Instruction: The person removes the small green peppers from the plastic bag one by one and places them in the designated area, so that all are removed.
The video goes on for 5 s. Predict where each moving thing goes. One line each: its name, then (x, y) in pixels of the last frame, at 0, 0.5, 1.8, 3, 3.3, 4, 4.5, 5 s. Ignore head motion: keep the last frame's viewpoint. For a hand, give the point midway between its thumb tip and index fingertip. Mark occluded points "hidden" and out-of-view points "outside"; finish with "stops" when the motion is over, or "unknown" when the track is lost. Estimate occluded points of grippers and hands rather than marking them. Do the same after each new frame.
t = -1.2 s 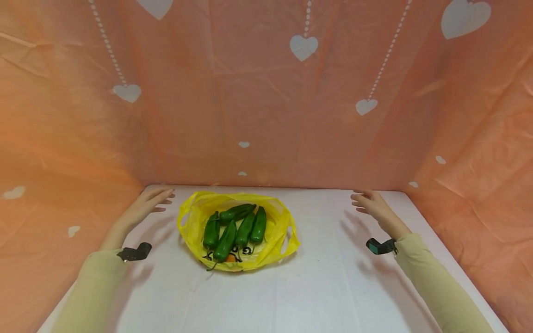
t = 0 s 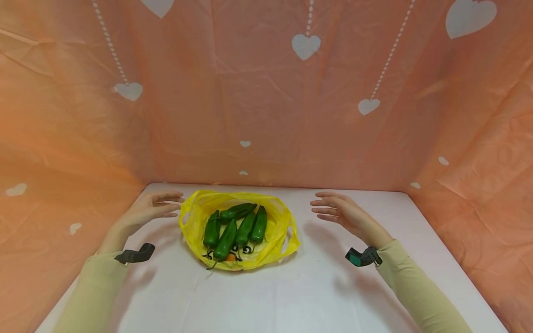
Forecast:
right hand: (316, 197) (298, 204) (269, 217) (262, 217) (260, 218) (253, 223) stops

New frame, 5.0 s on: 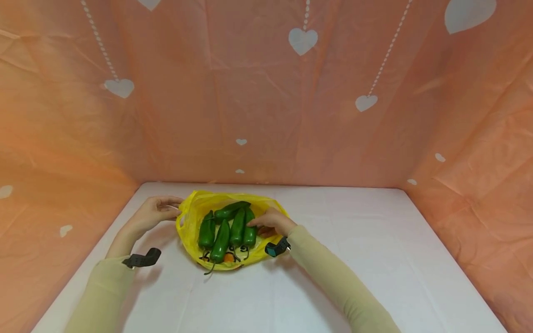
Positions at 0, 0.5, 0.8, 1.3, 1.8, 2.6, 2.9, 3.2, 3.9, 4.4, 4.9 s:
green pepper: (249, 228) (247, 231) (248, 230) (249, 225) (249, 224) (260, 218) (272, 209) (287, 204) (313, 210) (314, 218) (315, 222)
right hand: (248, 225) (247, 227) (247, 227) (247, 223) (249, 223) (259, 214) (273, 206) (287, 202) (313, 208) (314, 216) (315, 219)

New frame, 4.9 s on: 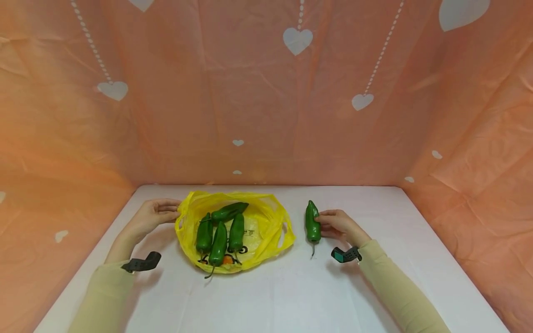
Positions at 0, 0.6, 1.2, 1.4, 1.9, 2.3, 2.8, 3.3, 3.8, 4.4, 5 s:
right hand: (313, 219) (313, 220) (314, 220) (315, 220) (319, 209) (314, 196) (294, 195) (267, 205) (252, 213) (242, 223) (238, 224)

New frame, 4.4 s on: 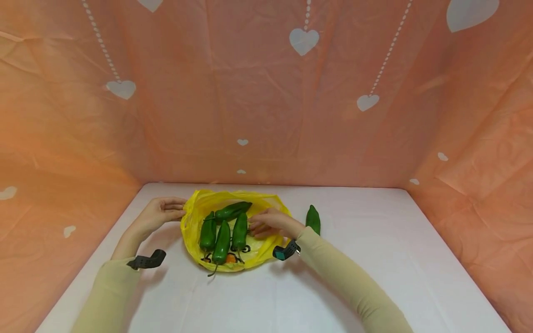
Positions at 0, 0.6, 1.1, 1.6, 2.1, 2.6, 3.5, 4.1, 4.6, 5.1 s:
green pepper: (240, 232) (240, 232) (240, 233) (240, 233) (241, 231) (243, 229) (247, 219) (259, 205) (280, 193) (302, 194)
right hand: (246, 222) (241, 223) (238, 223) (239, 223) (238, 225) (239, 224) (243, 211) (255, 195) (279, 185) (301, 184)

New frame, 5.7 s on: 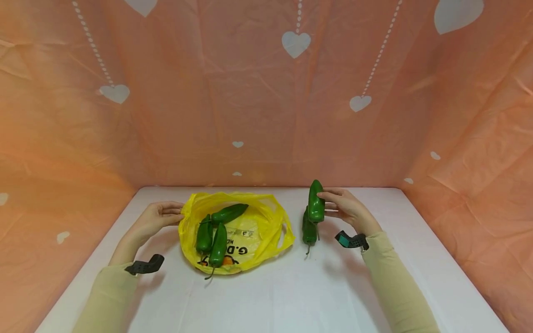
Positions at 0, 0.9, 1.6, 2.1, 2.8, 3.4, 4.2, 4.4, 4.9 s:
green pepper: (316, 202) (327, 217) (326, 225) stops
right hand: (315, 193) (326, 210) (323, 217) (322, 217) (322, 218) (328, 219) (327, 222) (330, 221) (325, 204)

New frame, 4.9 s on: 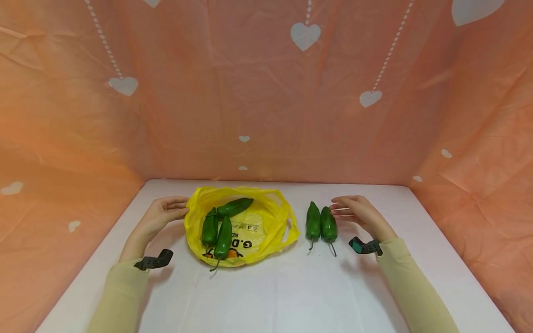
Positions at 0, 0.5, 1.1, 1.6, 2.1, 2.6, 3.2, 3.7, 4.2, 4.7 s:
right hand: (331, 201) (301, 194) (265, 205) (251, 214) (238, 224) (229, 229) (225, 232) stops

